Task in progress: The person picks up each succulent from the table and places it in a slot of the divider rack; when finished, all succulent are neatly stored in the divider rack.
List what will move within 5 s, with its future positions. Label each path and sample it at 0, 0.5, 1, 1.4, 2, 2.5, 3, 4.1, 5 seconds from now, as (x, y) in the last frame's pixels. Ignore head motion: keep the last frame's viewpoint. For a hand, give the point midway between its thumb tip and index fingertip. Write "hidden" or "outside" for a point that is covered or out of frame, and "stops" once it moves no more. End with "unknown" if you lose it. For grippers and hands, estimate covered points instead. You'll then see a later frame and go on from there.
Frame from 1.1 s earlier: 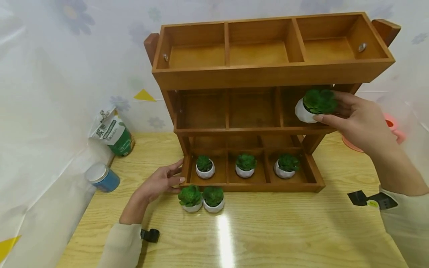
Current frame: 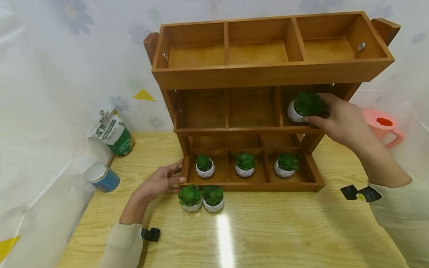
green succulent in white pot: (213, 199) (213, 199) (213, 199) (213, 199) (213, 199) (213, 199) (212, 204) (214, 204) (229, 184)
right hand: (310, 107) (312, 112) (328, 128) (275, 171) (231, 195) (223, 196) (219, 201) (212, 204) (228, 184)

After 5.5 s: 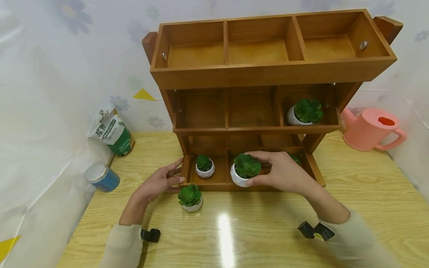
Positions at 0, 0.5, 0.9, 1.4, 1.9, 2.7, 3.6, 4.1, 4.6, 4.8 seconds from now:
green succulent in white pot: (245, 170) (256, 160) (259, 156) (264, 148) (265, 136) (258, 111) (252, 113) (253, 113) stops
right hand: (245, 170) (257, 160) (259, 156) (265, 147) (267, 135) (261, 109) (252, 111) (253, 112) (260, 114) (266, 115)

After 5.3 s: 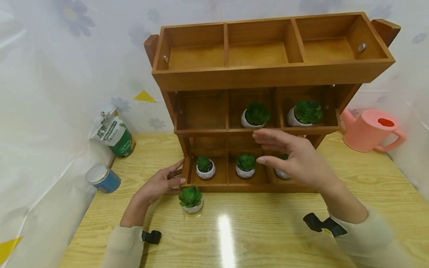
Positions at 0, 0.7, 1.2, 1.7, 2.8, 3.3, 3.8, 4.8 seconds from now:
green succulent in white pot: (191, 199) (191, 199) (191, 199) (191, 199) (189, 203) (188, 204) (192, 202) (203, 167)
right hand: (258, 147) (230, 178) (214, 191) (205, 199) (195, 203) (191, 205) (194, 204) (205, 168)

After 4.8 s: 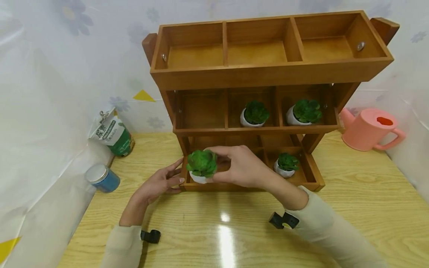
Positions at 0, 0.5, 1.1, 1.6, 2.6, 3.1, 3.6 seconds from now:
green succulent in white pot: (202, 166) (203, 144) (202, 121) (202, 111) (196, 114) (194, 116) (201, 116)
right hand: (205, 168) (206, 146) (208, 123) (207, 114) (201, 114) (200, 115) (204, 114)

